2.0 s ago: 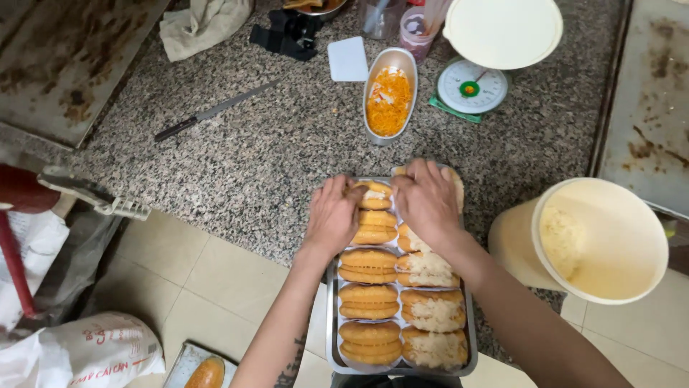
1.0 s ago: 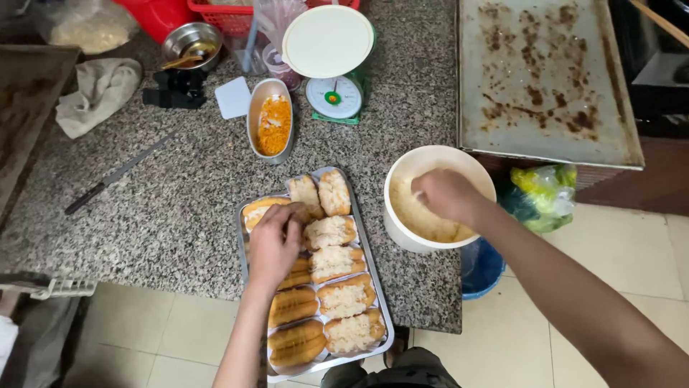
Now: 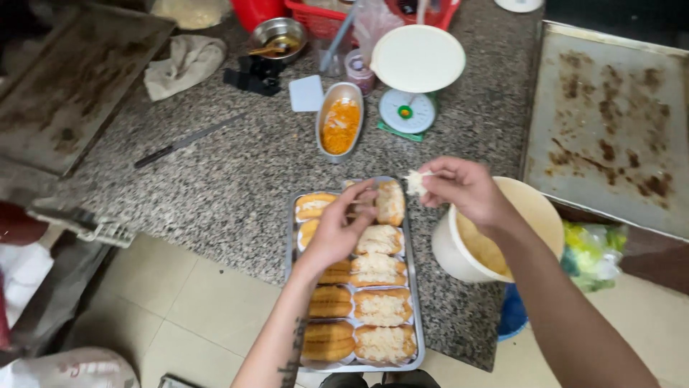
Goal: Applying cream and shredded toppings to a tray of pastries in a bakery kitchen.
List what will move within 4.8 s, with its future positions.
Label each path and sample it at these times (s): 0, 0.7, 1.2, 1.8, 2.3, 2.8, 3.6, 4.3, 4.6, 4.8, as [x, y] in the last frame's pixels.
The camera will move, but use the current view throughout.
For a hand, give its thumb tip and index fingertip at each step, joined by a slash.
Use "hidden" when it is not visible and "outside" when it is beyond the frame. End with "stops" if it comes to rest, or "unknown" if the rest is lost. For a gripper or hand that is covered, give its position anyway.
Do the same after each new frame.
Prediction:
clump of pale shredded topping: [416, 183] [308, 184] [315, 194] [317, 195] [323, 194] [324, 196] [325, 195] [316, 196] stops
left hand: [372, 215]/[372, 181] [310, 189]/[312, 180] [307, 196]/[310, 193] [310, 197]/[312, 196] [317, 195]/[315, 195] [321, 193]/[316, 196] [319, 199]/[318, 199] [290, 199]/[292, 196] [297, 205]/[302, 198] [305, 209]/[313, 198]
right hand: [427, 184]/[421, 173] [318, 192]/[315, 182] [328, 194]/[324, 193] [328, 196]/[326, 190] [332, 196]/[329, 190] [333, 196]/[330, 191] [339, 194]/[340, 193] [338, 192]/[338, 186] [335, 195]/[331, 191] [337, 193]/[331, 189]

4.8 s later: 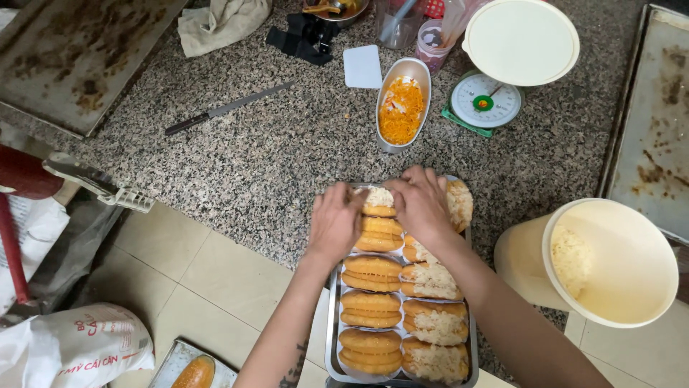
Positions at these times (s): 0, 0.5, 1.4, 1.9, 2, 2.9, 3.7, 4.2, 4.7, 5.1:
clump of pale shredded topping: hidden hidden hidden hidden hidden [548, 217] [365, 197] [365, 207] [372, 207] [375, 207]
left hand: [358, 209]/[366, 197] [359, 211]/[365, 198] [433, 232]/[435, 216] [451, 243]/[451, 226] [452, 245]/[453, 229] [497, 264]/[509, 224] [357, 204]/[365, 198] [354, 212]/[358, 208] [364, 210]/[364, 209] [369, 209]/[366, 209]
right hand: [396, 195]/[389, 189] [491, 183]/[476, 176] [540, 244]/[540, 246] [543, 272]/[538, 253] [546, 256]/[540, 249] [567, 225]/[560, 209] [367, 205]/[368, 193] [372, 213]/[371, 208] [380, 212]/[377, 209] [382, 213]/[381, 208]

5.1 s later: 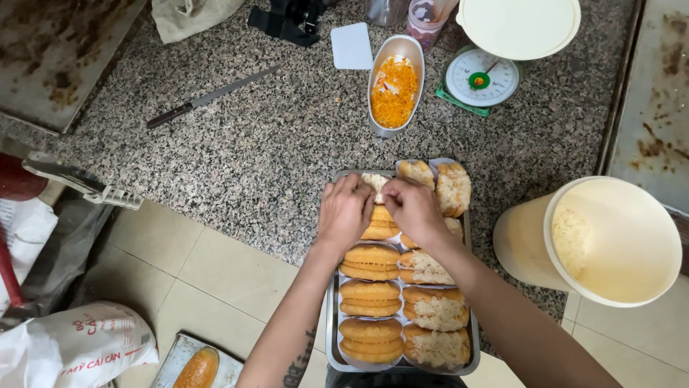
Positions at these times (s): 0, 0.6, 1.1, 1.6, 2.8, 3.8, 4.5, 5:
clump of pale shredded topping: hidden hidden hidden hidden hidden [574, 211] [520, 207] [371, 209]
left hand: [373, 197]/[369, 197] [354, 195]/[356, 191] [359, 202]/[367, 196] [343, 206]/[350, 199] [387, 216]/[392, 200] [432, 243]/[433, 225] [510, 253]/[505, 198] [361, 217]/[369, 209]
right hand: [385, 200]/[384, 195] [398, 196]/[394, 193] [396, 204]/[387, 201] [396, 203]/[387, 197] [591, 235]/[585, 216] [588, 217]/[574, 207] [543, 208]/[533, 188] [376, 215]/[376, 199]

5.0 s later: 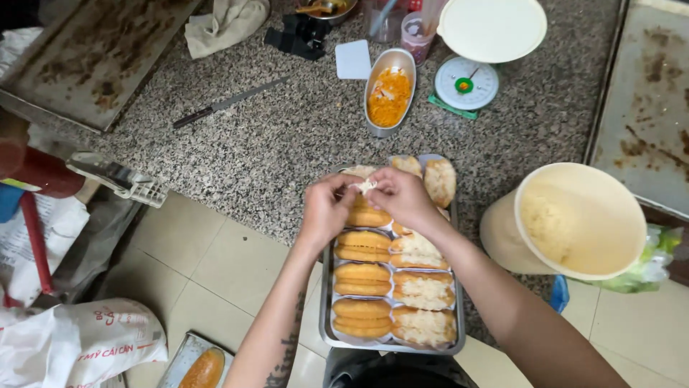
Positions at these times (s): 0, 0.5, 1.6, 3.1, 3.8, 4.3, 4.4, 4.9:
clump of pale shredded topping: [365, 186] [361, 202] [372, 207] hidden hidden hidden hidden hidden
clump of pale shredded topping: hidden hidden hidden hidden hidden [563, 191] [569, 176] [381, 176]
left hand: [355, 192]/[362, 185] [349, 205]/[359, 197] [357, 210]/[366, 209] [423, 209]/[431, 201] [421, 217]/[429, 206] [402, 214]/[410, 204] [395, 212]/[403, 201] [376, 195]/[381, 166]
right hand: [370, 194]/[370, 180] [373, 209]/[366, 201] [383, 212]/[379, 206] [539, 221]/[536, 218] [537, 199]/[528, 194] [564, 201]/[556, 189] [572, 186]/[572, 171] [390, 176]/[387, 160]

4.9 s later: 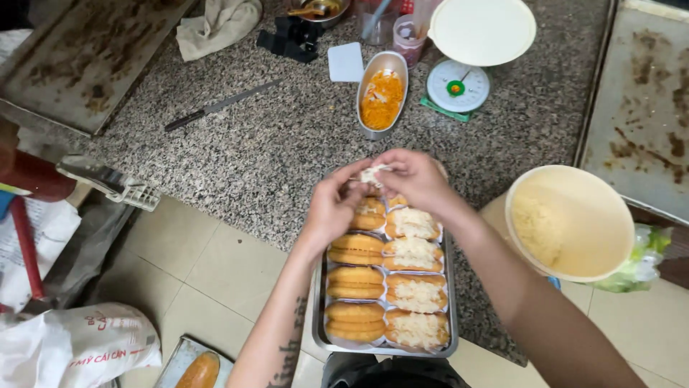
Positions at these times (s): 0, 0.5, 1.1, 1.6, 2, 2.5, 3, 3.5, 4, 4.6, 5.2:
clump of pale shredded topping: [372, 175] [353, 198] [358, 200] [358, 201] [363, 201] [367, 201] [363, 201] [358, 198] stops
left hand: [368, 194]/[372, 165] [344, 199]/[350, 195] [347, 202]/[350, 198] [348, 202]/[349, 200] [355, 197]/[355, 197] [359, 196]/[359, 194] [350, 199]/[348, 198] [335, 200]/[340, 199] [343, 212]/[348, 206] [399, 207]/[402, 199] [413, 219]/[416, 211]
right hand: [381, 175]/[378, 159] [356, 210]/[354, 194] [364, 204]/[362, 195] [366, 204]/[364, 194] [368, 203]/[367, 197] [379, 202]/[379, 200] [378, 203]/[382, 199] [373, 202]/[381, 199] [410, 175]/[408, 168] [529, 214]/[526, 205] [510, 215]/[499, 206]

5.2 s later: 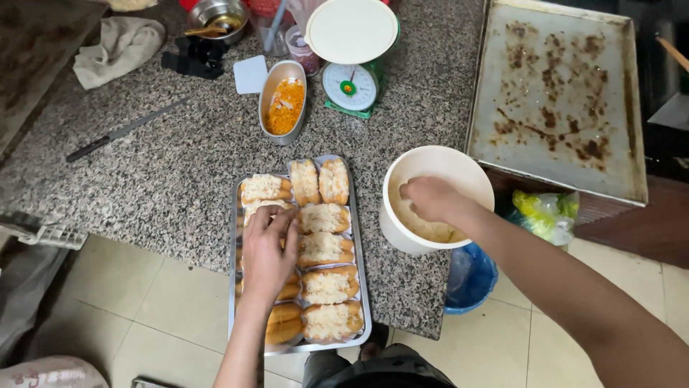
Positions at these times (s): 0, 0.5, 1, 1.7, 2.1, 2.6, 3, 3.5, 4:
clump of pale shredded topping: hidden hidden hidden [434, 175] [380, 167] [256, 193] [258, 208] [260, 215] [262, 219]
left hand: [296, 222]/[300, 214] [315, 222]/[319, 213] [329, 218]/[335, 208] [318, 210]/[326, 197] [291, 205]/[300, 192] [245, 209]/[245, 185] [247, 216]/[254, 206] [250, 225]/[256, 222] [256, 223]/[257, 222]
right hand: [413, 207]/[405, 200] [426, 192]/[422, 189] [444, 179]/[437, 174] [429, 177]/[443, 187] [390, 165]/[386, 152] [264, 194]/[265, 182] [265, 214]/[262, 203] [266, 222]/[257, 214] [267, 225]/[261, 219]

